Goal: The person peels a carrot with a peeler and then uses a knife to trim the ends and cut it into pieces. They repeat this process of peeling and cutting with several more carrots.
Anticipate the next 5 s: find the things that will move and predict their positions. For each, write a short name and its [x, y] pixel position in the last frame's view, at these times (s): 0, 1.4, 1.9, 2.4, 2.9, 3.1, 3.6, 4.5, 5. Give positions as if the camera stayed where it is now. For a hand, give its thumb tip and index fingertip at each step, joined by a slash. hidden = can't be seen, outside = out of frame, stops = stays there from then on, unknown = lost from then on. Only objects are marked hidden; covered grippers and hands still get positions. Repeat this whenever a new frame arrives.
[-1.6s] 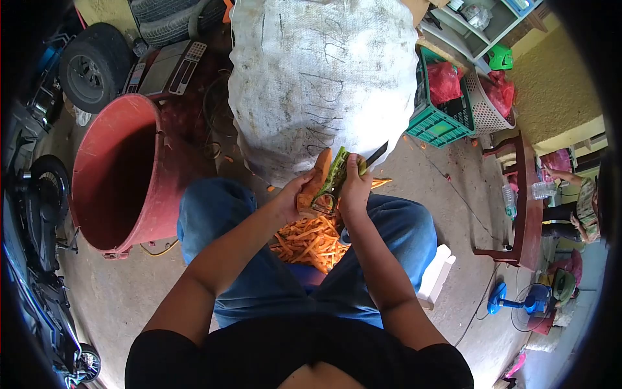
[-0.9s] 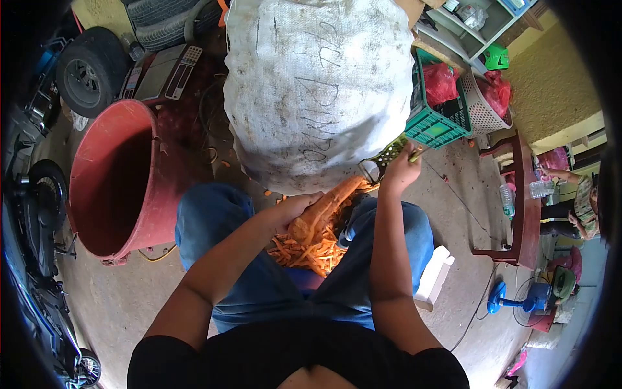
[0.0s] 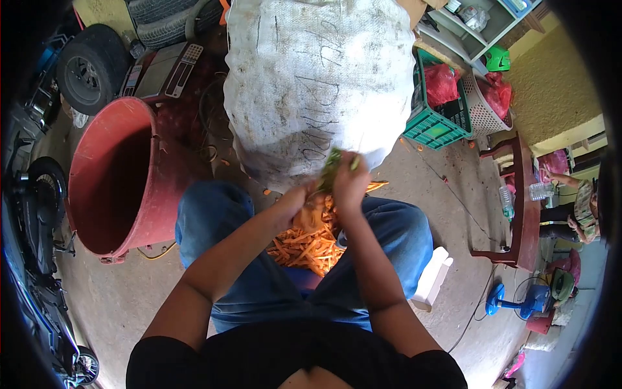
large orange carrot: [311, 208] [310, 186] [306, 207] [303, 209] [311, 196] [309, 191] [307, 185] [304, 203] [302, 187]
green peeler with grater holes: [329, 172] [329, 177] [314, 182] [313, 178] [369, 160] [375, 161] [333, 172] [309, 182] [312, 176]
small knife with yellow-green handle: [357, 161] [375, 159] [341, 164] [337, 160] [399, 155] [405, 145] [373, 149] [333, 162] [347, 145]
left hand: [313, 184]/[325, 188] [305, 170]/[320, 178] [311, 177]/[323, 185] [308, 179]/[320, 186] [303, 179]/[316, 191] [301, 174]/[316, 184] [298, 171]/[316, 178] [300, 172]/[317, 181] [300, 168]/[317, 171]
right hand: [348, 152]/[346, 157] [353, 152]/[345, 156] [332, 153]/[332, 159] [328, 151]/[327, 159] [390, 144]/[387, 145] [387, 139]/[379, 138] [354, 146]/[345, 149] [324, 153]/[325, 157] [327, 147]/[323, 156]

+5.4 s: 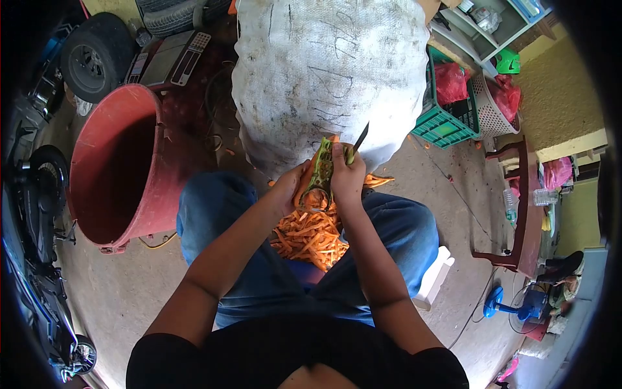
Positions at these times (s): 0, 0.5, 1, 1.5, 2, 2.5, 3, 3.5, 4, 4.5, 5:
large orange carrot: [306, 184] [320, 203] [311, 193] [320, 206] [311, 183] [311, 177] [312, 200] [318, 190] [302, 180] [278, 150] [296, 156]
green peeler with grater holes: [320, 172] [354, 155] [330, 174] [365, 151] [341, 162] [327, 173] [333, 164] [398, 152] [340, 196] [332, 200] [322, 186]
small knife with yellow-green handle: [358, 144] [385, 147] [374, 149] [393, 148] [381, 147] [372, 150] [361, 156] [430, 151] [356, 171] [345, 174] [349, 144]
left hand: [307, 160]/[324, 166] [319, 180]/[329, 193] [314, 171]/[327, 177] [318, 186]/[328, 197] [318, 187]/[315, 173] [309, 161]/[324, 168] [315, 170]/[331, 182] [325, 188]/[328, 186] [302, 156]/[314, 168] [287, 145]/[284, 136] [300, 160]/[298, 146]
right hand: [338, 144]/[333, 150] [374, 134]/[369, 141] [353, 146]/[345, 150] [385, 138]/[383, 145] [365, 142]/[362, 144] [350, 147]/[344, 151] [356, 142]/[354, 148] [426, 138]/[420, 139] [346, 163]/[347, 165] [331, 173]/[337, 177] [330, 153]/[327, 153]

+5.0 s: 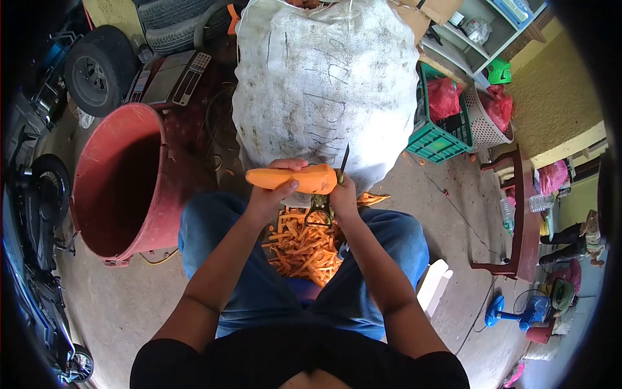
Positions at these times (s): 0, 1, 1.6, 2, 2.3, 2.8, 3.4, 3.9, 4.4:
green peeler with grater holes: [319, 205] [400, 356] [412, 335] [351, 216] [311, 219] [308, 209] [310, 200] stops
small knife with yellow-green handle: [343, 165] [397, 338] [413, 317] [366, 252] [311, 182] [313, 173] [315, 169] [318, 171] [321, 171]
left hand: [297, 183]/[295, 169] [279, 183]/[281, 173] [275, 175]/[276, 167] [281, 174]/[281, 165] [291, 180]/[284, 166] [297, 184]/[291, 169] [302, 186]/[296, 172] [300, 189]/[296, 174] [305, 195]/[302, 183]
right hand: [325, 175]/[322, 174] [390, 346]/[384, 354] [406, 319]/[399, 325] [356, 193]/[362, 196] [312, 191]/[322, 198] [311, 184]/[320, 189] [318, 183]/[324, 180] stops

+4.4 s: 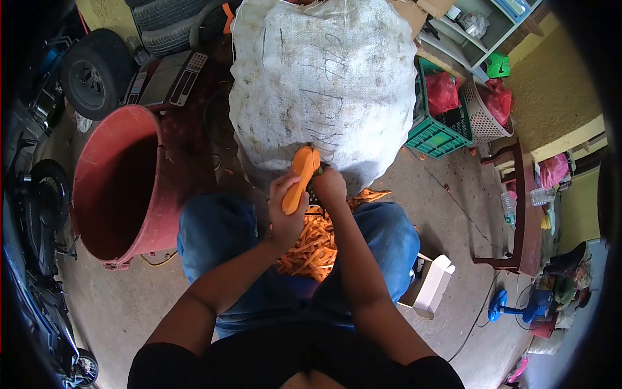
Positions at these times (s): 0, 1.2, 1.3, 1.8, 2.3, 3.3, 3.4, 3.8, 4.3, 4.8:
large orange carrot: [301, 178] [303, 173] [296, 166] [272, 170] [311, 195] [305, 208] [306, 211] [321, 221] [308, 213] [312, 203]
green peeler with grater holes: [314, 199] [330, 227] [327, 219] [343, 204] [333, 181] [322, 192] [318, 195] [386, 163] [315, 190] [358, 169]
small knife with yellow-green handle: [320, 168] [332, 191] [327, 187] [367, 164] [380, 156] [357, 157] [354, 162] [417, 156] [344, 173] [400, 150]
left hand: [304, 193]/[301, 180] [282, 161]/[299, 165] [286, 157]/[307, 160] [264, 160]/[289, 160] [305, 177]/[327, 184] [310, 182]/[325, 190] [313, 185]/[326, 189] [321, 202]/[329, 214] [314, 181]/[326, 188] [311, 183]/[324, 196]
right hand: [320, 176]/[323, 177] [319, 203]/[315, 201] [316, 198]/[314, 195] [346, 170]/[342, 177] [357, 154]/[348, 157] [336, 159]/[336, 165] [334, 164]/[334, 168] [412, 144]/[405, 149] [334, 162]/[331, 168] [384, 144]/[376, 148]

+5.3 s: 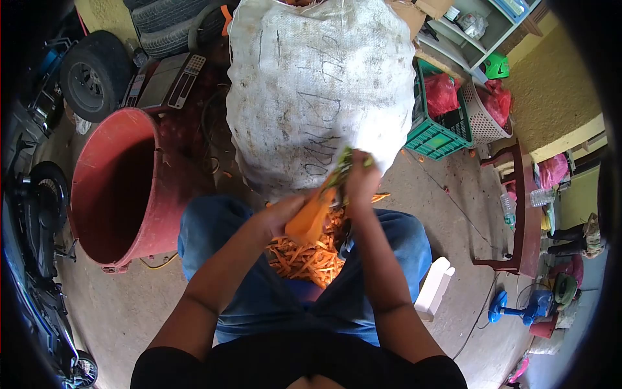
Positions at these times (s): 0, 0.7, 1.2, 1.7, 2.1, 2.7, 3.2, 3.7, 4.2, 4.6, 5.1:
large orange carrot: [311, 216] [312, 223] [301, 215] [310, 218] [289, 175] [312, 181] [301, 179] [302, 182] [309, 219] [305, 212] [300, 193]
green peeler with grater holes: [336, 175] [335, 176] [316, 198] [364, 169] [321, 216] [325, 203] [324, 208] [325, 213] [330, 208] [331, 230] [321, 227]
small knife with yellow-green handle: [368, 161] [367, 163] [355, 169] [398, 158] [334, 191] [352, 163] [324, 178] [321, 186] [329, 189] [307, 189] [309, 193]
left hand: [313, 190]/[328, 201] [311, 195]/[324, 206] [311, 191]/[324, 199] [314, 200]/[322, 213] [285, 167]/[293, 164] [288, 196]/[293, 177] [300, 202]/[300, 185] [294, 197]/[296, 179] [302, 220]/[307, 204] [306, 225]/[312, 204] [307, 221]/[308, 201]
right hand: [358, 151]/[356, 156] [358, 153]/[354, 155] [335, 168]/[332, 173] [387, 146]/[381, 153] [322, 188]/[323, 192] [333, 172]/[330, 168] [322, 183]/[327, 178] [324, 193]/[328, 188] [329, 190]/[331, 188] [313, 199]/[317, 198] [313, 206]/[313, 200]

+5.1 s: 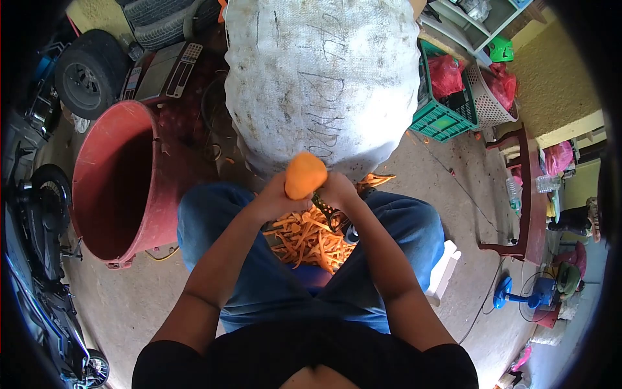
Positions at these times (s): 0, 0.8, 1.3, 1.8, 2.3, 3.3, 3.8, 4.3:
large orange carrot: [304, 176] [248, 162] [276, 153] [284, 155] [282, 156] [282, 158] [283, 160] [290, 161]
small knife with yellow-green handle: [314, 176] [319, 182] [301, 201] [299, 203] [301, 201] stops
left hand: [313, 205]/[313, 184] [257, 150]/[257, 155] [294, 160]/[289, 154] [302, 168]/[298, 156] [302, 165]/[296, 156] [303, 169]/[298, 159] [306, 172]/[300, 167] [308, 175]/[303, 171]
right hand: [318, 189]/[318, 183] [312, 186]/[317, 183] [315, 206]/[316, 200] [317, 207]/[317, 201] [324, 201]/[316, 197] stops

